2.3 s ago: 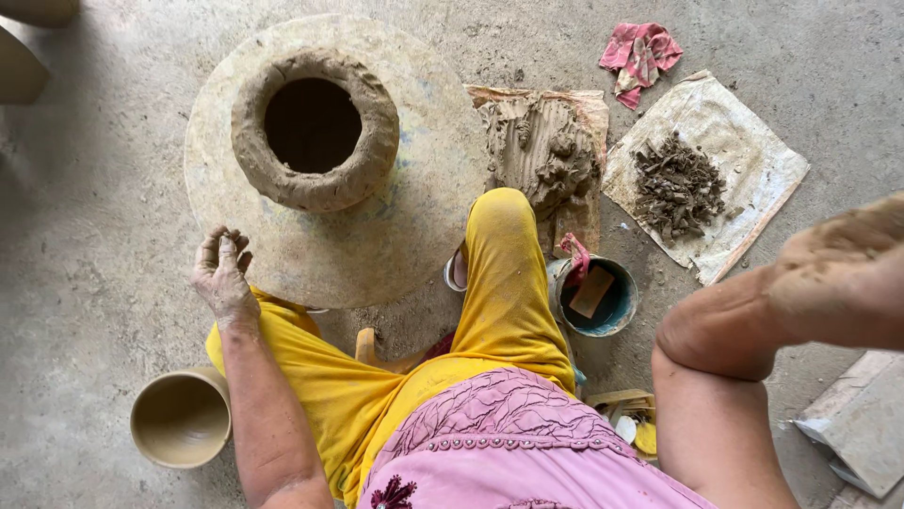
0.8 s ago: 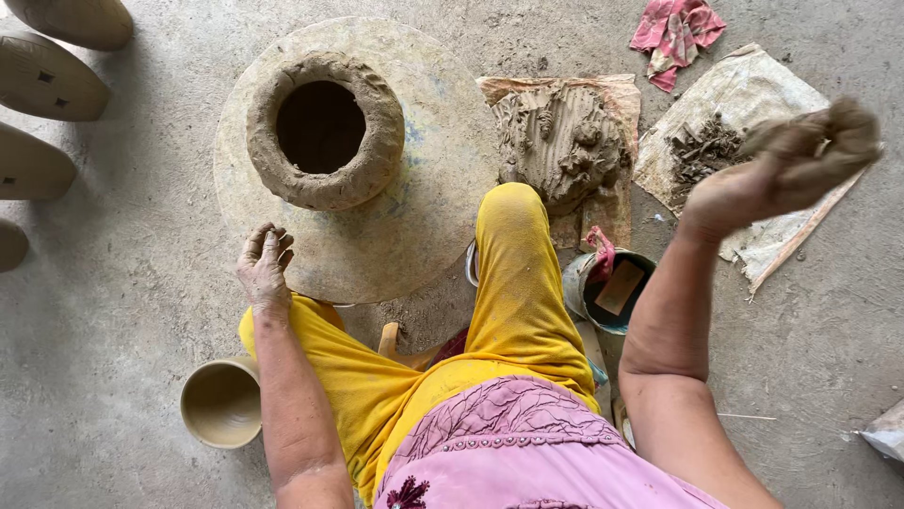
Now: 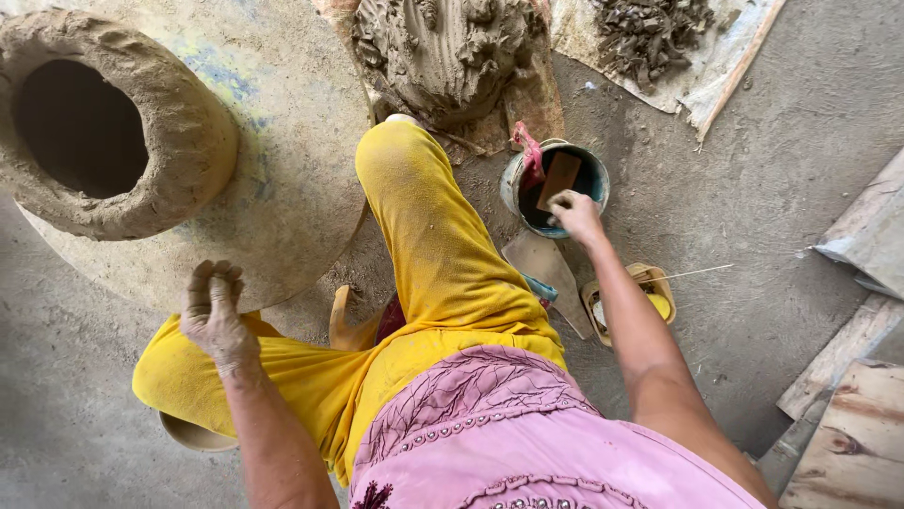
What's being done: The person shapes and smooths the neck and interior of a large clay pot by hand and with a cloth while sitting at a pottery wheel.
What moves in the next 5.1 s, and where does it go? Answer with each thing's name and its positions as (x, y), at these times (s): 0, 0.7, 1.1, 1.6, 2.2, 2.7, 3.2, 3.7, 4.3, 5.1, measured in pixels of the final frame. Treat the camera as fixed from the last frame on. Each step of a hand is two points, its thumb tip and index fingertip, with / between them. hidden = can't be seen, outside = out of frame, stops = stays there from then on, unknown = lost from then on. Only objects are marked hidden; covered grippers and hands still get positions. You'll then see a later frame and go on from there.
round pottery wheel: (212, 148) (212, 148) (212, 148) (280, 165) (259, 129) (257, 132) (221, 145) (265, 127) (263, 110) (262, 115)
large clay pot: (106, 127) (106, 127) (106, 127) (106, 127) (163, 124) (196, 118) (188, 112) (191, 109) (198, 96) (192, 103)
left hand: (215, 275)/(207, 263) (288, 295)/(275, 281) (293, 292)/(278, 276) (149, 257)/(135, 279) (290, 273)/(310, 278) (415, 260)/(434, 272) (115, 247)/(105, 237) (306, 272)/(320, 289) (373, 246)/(373, 241) (402, 261)/(401, 246)
right hand: (553, 207)/(552, 203) (525, 209)/(529, 206) (529, 201)/(531, 201) (294, 224)/(233, 193) (126, 81)/outside (187, 62)/outside (185, 57)/outside (178, 50)/outside (175, 10)/outside (166, 3)/outside

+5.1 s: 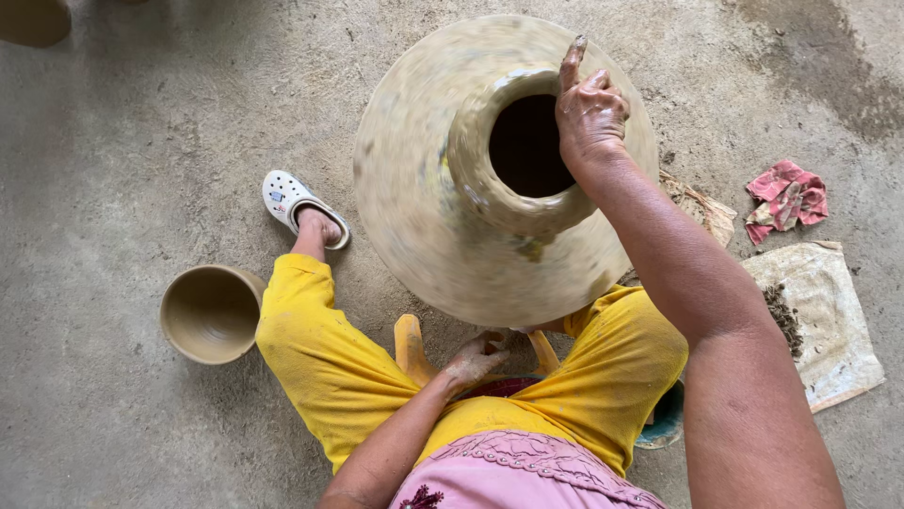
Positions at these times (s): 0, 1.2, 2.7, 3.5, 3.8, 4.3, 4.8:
left hand: (507, 354)/(500, 337) (418, 236)/(361, 236) (517, 345)/(516, 327) (409, 249)/(365, 248) (346, 174)/(315, 171) (481, 301)/(452, 296) (516, 351)/(508, 337)
right hand: (594, 111)/(584, 39) (590, 114)/(578, 43) (581, 134)/(612, 70) (592, 134)/(615, 74) (591, 131)/(616, 69) (589, 132)/(615, 70) (587, 138)/(616, 78)

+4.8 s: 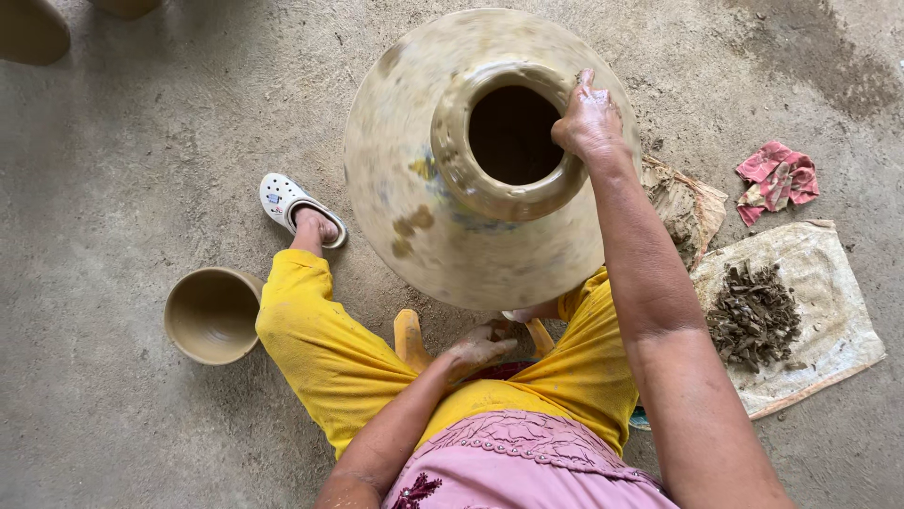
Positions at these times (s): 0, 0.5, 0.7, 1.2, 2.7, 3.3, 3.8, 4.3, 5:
round pottery wheel: (492, 161) (487, 161) (485, 160) (487, 160) (486, 157) (474, 148) stops
large clay pot: (511, 139) (511, 137) (509, 134) (507, 131) (511, 131) (498, 120) stops
left hand: (516, 343)/(509, 331) (356, 168)/(324, 176) (396, 247)/(372, 255) (374, 218)/(356, 224) (500, 331)/(495, 321) (485, 335)/(481, 317) (437, 339)/(432, 325) (444, 338)/(440, 325) (435, 339)/(432, 326)
right hand: (570, 129)/(596, 70) (573, 134)/(597, 70) (566, 136)/(597, 70) (547, 139)/(592, 74) (531, 120)/(593, 91) (632, 184)/(666, 147) (576, 360)/(574, 356) (557, 365)/(567, 357) (574, 334)/(593, 331)

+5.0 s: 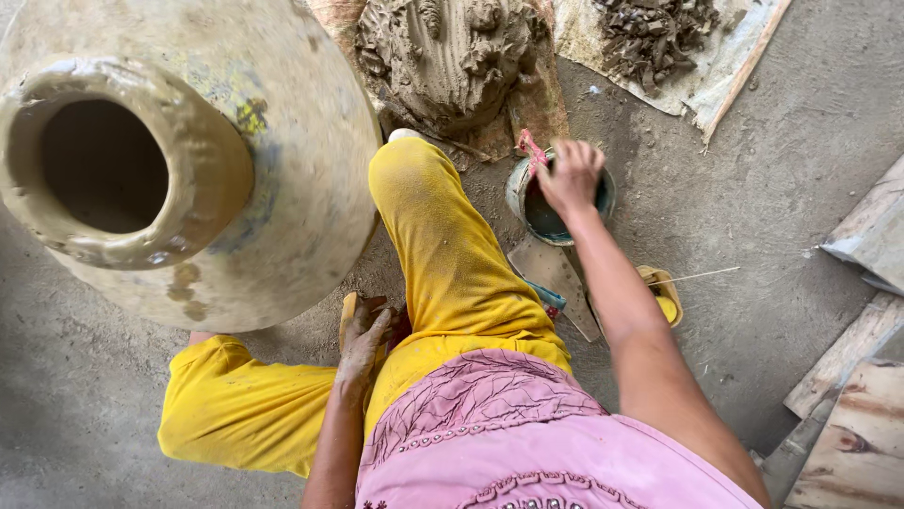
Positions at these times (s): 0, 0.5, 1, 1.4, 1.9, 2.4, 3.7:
wet red patterned cloth strip: (533, 151) (571, 174) hidden hidden hidden hidden (648, 247)
left hand: (386, 313)/(385, 300) (374, 313)/(372, 299) (372, 315)/(368, 299) (377, 318)/(373, 304) (364, 322)/(356, 305) (379, 327)/(362, 307) (637, 232)/(642, 224)
right hand: (540, 170)/(555, 149) (565, 185)/(577, 182) (540, 215)/(522, 214) (550, 197)/(537, 190) (540, 202)/(530, 201) (531, 201)/(523, 203) (592, 254)/(613, 249)

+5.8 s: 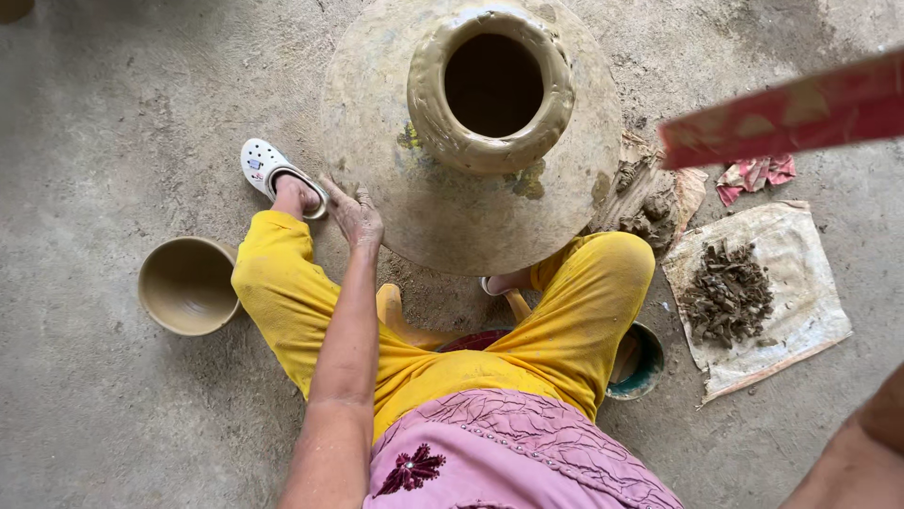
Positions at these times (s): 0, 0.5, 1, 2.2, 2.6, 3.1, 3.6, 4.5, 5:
round pottery wheel: (470, 130) (472, 126) (472, 126) (481, 134) (482, 135) (482, 141) stops
wet red patterned cloth strip: hidden (552, 24) hidden (539, 10) (544, 8) (542, 11) (544, 18) (518, 77) (515, 79)
left hand: (365, 182)/(316, 168) (492, 83)/outside (379, 73)/(322, 27) (375, 161)/(336, 168) (367, 160)/(327, 159) (360, 164)/(325, 164) (357, 140)/(319, 137) (381, 187)/(337, 191) (504, 305)/(497, 292)

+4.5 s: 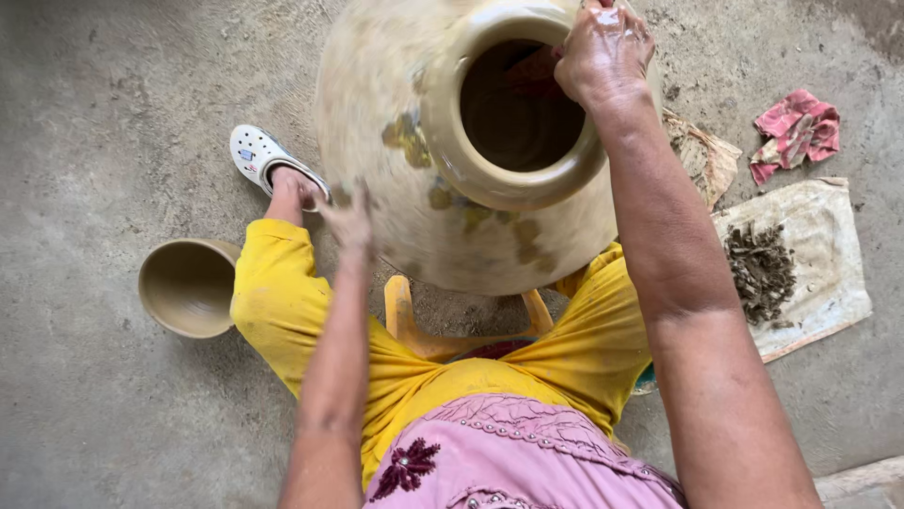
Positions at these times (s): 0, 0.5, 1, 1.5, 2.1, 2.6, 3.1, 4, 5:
left hand: (372, 184)/(320, 185) (508, 323)/(499, 302) (511, 326)/(501, 298) (436, 242)/(435, 231) (382, 209)/(341, 208) (403, 242)/(366, 246) (420, 247)/(407, 251) (442, 263)/(443, 251) (391, 243)/(377, 256)
right hand: (565, 58)/(595, 21) (572, 55)/(593, 25) (562, 53)/(588, 35) (562, 54)/(591, 33) (564, 48)/(587, 36) stops

